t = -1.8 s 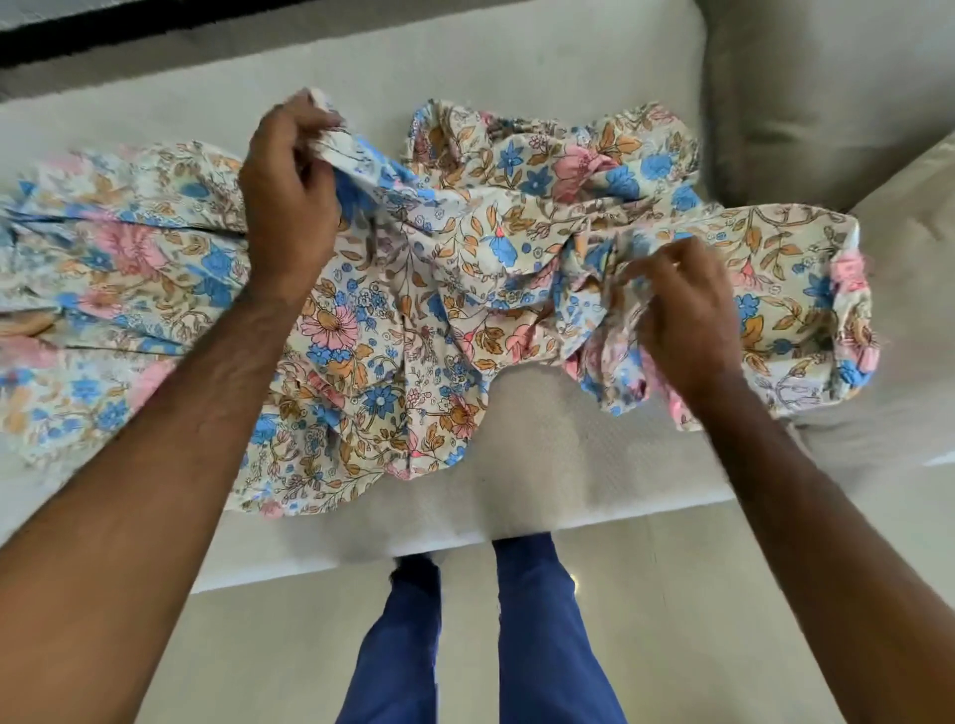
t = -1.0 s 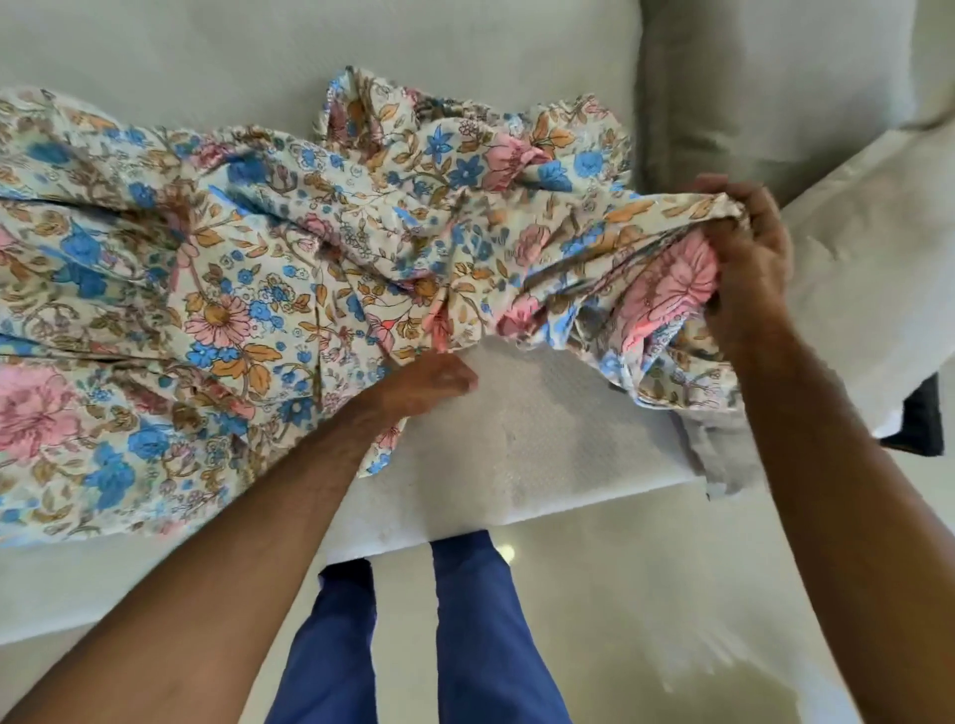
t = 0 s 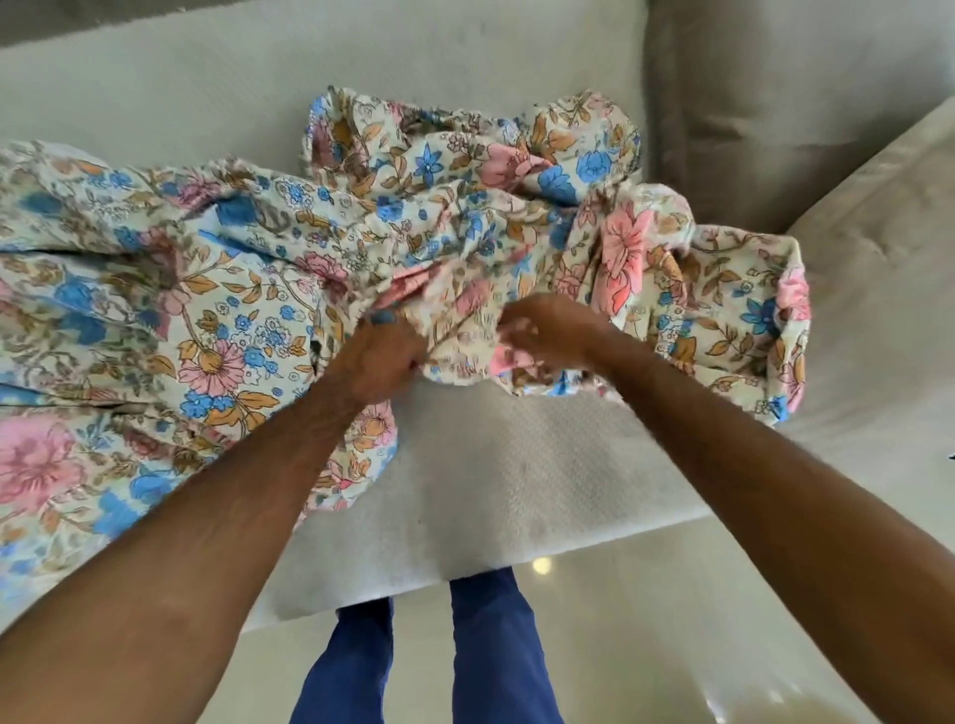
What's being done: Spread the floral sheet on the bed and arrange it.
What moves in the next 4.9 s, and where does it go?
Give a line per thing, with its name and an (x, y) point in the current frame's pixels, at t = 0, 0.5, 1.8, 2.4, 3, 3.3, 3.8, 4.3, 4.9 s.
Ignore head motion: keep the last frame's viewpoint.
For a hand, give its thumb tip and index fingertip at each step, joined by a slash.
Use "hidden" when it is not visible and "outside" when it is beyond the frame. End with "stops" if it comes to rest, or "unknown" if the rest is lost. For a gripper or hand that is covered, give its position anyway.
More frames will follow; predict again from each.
floral bed sheet: (343, 291) (334, 312) (360, 339) (365, 331) (370, 332) (361, 323) (361, 266) (326, 313) (280, 317)
left hand: (412, 360)/(417, 352) (412, 277)/(430, 211) (458, 541)/(451, 526) (332, 426)/(326, 414) (406, 326)/(369, 284) (381, 245)/(370, 275) (355, 79)/(342, 2) (391, 485)/(422, 449) (372, 323)/(372, 298)
right hand: (513, 340)/(502, 325) (533, 321)/(505, 306) (551, 550)/(524, 534) (543, 379)/(539, 328) (492, 283)/(493, 217) (492, 160)/(497, 172) outside (503, 539)/(501, 462) (563, 378)/(536, 343)

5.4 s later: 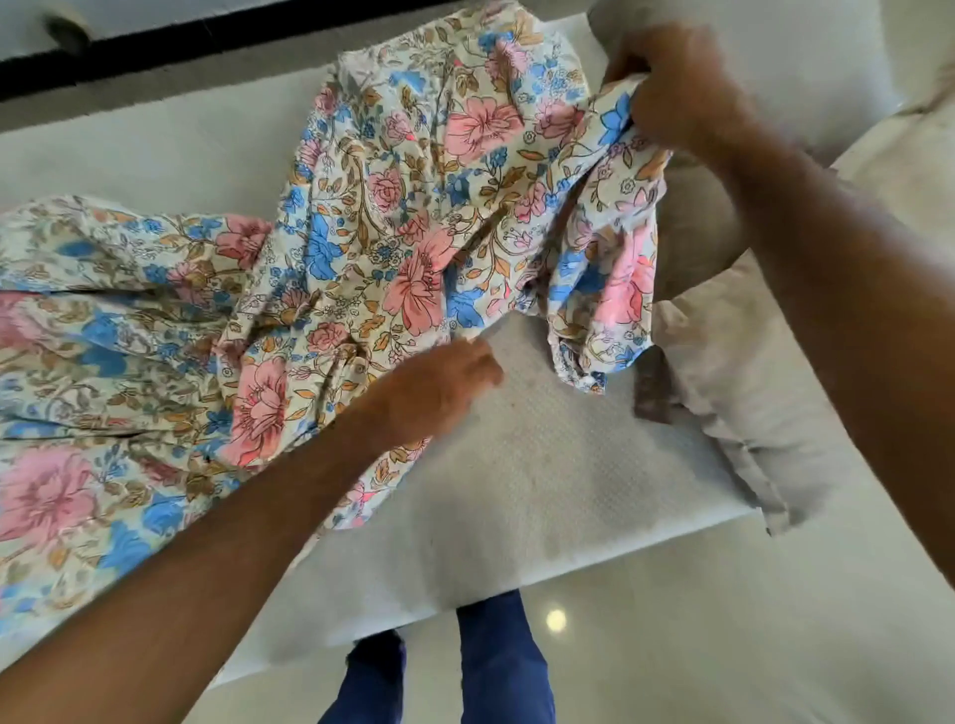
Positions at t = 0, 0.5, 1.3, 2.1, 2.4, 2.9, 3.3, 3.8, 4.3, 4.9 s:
floral bed sheet: (306, 313) (321, 288) (357, 256) outside outside (322, 409) (273, 408) (115, 452) (34, 506) outside
left hand: (462, 385)/(495, 378) (477, 277)/(455, 210) (486, 237)/(473, 212) (219, 140)/outside (325, 561)/(335, 558) (413, 628)/(417, 612) outside/(211, 717) (42, 711)/(52, 692) (29, 645)/(51, 633) outside
right hand: (652, 100)/(610, 74) (704, 83)/(675, 82) outside unknown

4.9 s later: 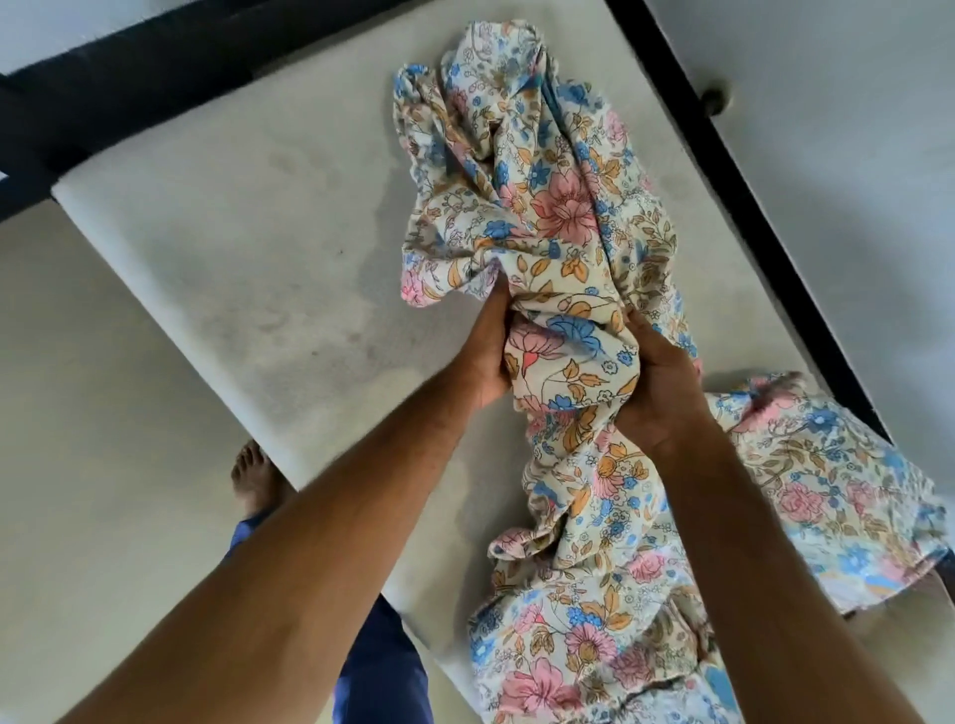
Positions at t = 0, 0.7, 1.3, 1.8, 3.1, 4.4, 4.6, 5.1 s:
floral bed sheet: (597, 411) (515, 417) (403, 424) (267, 378) (242, 307) (213, 279) (211, 283) (221, 287)
left hand: (515, 267)/(547, 294) (275, 317)/(306, 329) (159, 410)/(188, 415) (5, 298)/(75, 309) (63, 226)/(87, 226) (45, 186)/(92, 200) (58, 194)/(66, 203) (50, 173)/(44, 182)
right hand: (618, 311)/(584, 299) (422, 308)/(380, 286) (185, 296)/(238, 290) (26, 274)/(53, 286) (78, 178)/(103, 171) (39, 111)/(45, 122) (44, 118)/(68, 122) (25, 64)/(51, 62)

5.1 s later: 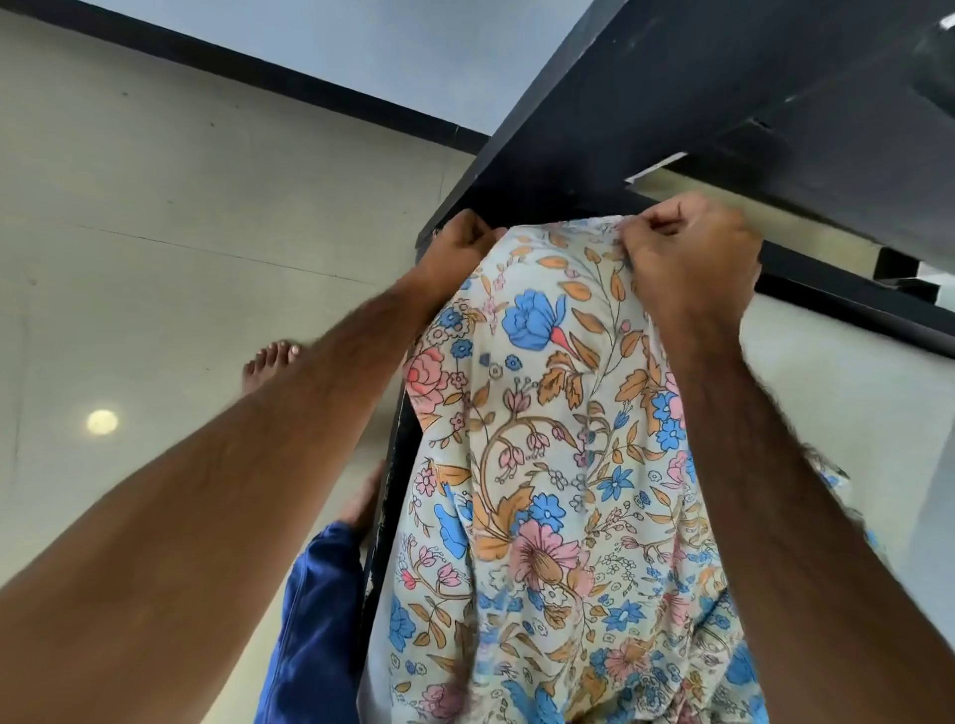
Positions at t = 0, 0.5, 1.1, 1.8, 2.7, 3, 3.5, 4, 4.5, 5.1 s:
floral bed sheet: (560, 500) (553, 506) (595, 550) (691, 629) (676, 548) (703, 582) (659, 589) (596, 641) (599, 682) (573, 702)
right hand: (626, 204)/(637, 210) (620, 252)/(629, 260) (660, 364)/(649, 376) (836, 476)/(845, 497) (796, 407)/(861, 357) (568, 489)/(588, 460) (538, 548)/(555, 528) (419, 624)/(453, 578) (442, 656)/(441, 628) outside/(368, 701)

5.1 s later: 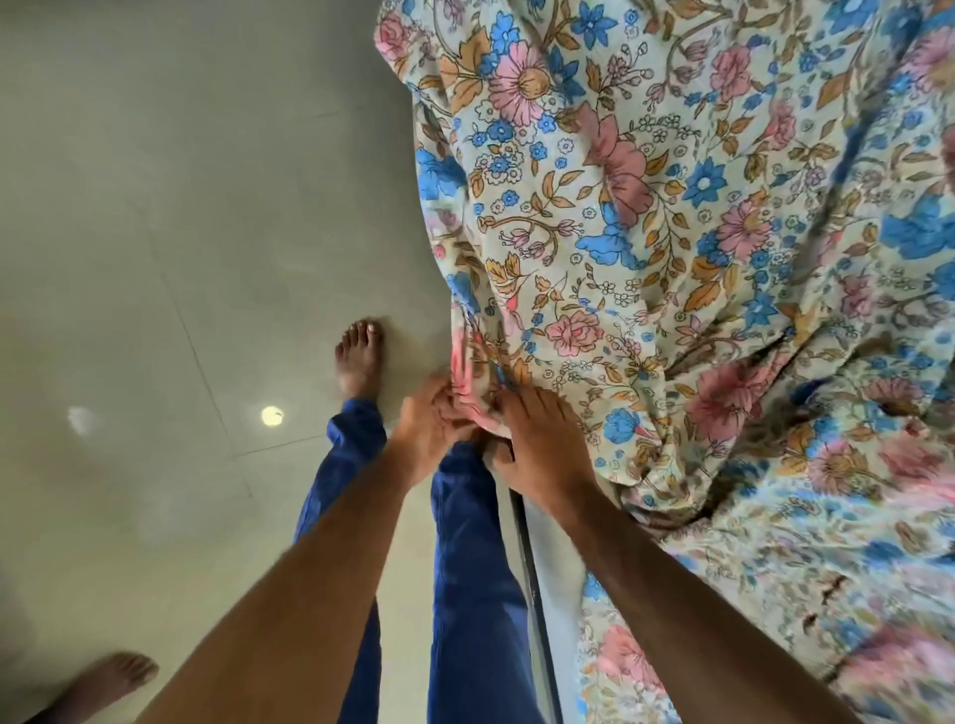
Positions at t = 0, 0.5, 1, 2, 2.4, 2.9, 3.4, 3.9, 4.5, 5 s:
floral bed sheet: (716, 328) (736, 332) (723, 319) (754, 266) (670, 182) (638, 119) (626, 148) (665, 149) (706, 125) (633, 112)
left hand: (444, 379)/(479, 388) (406, 393)/(420, 416) (421, 397)/(438, 414) (471, 319)/(468, 298) (403, 64)/(390, 31) outside outside outside outside outside
right hand: (508, 451)/(513, 403) (556, 454)/(568, 456) (561, 384)/(571, 395) (573, 202)/(568, 206) outside outside outside outside outside outside

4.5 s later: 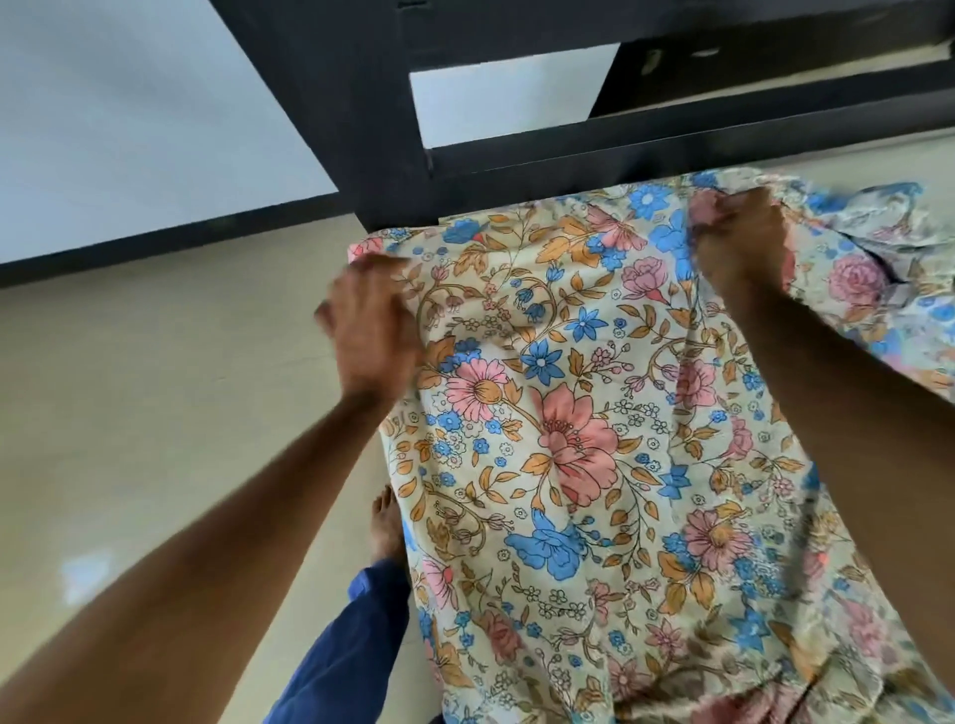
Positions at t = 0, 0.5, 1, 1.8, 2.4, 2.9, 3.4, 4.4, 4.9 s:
floral bed sheet: (649, 455) (574, 442) (592, 418) (758, 527) outside outside outside outside outside
left hand: (389, 306)/(396, 266) (389, 313)/(412, 318) (411, 313)/(429, 321) (518, 496)/(527, 465) (560, 706)/(582, 649) outside outside outside outside
right hand: (699, 230)/(731, 208) (409, 306)/(399, 272) (426, 273)/(420, 229) (574, 569)/(595, 556) outside outside outside outside outside

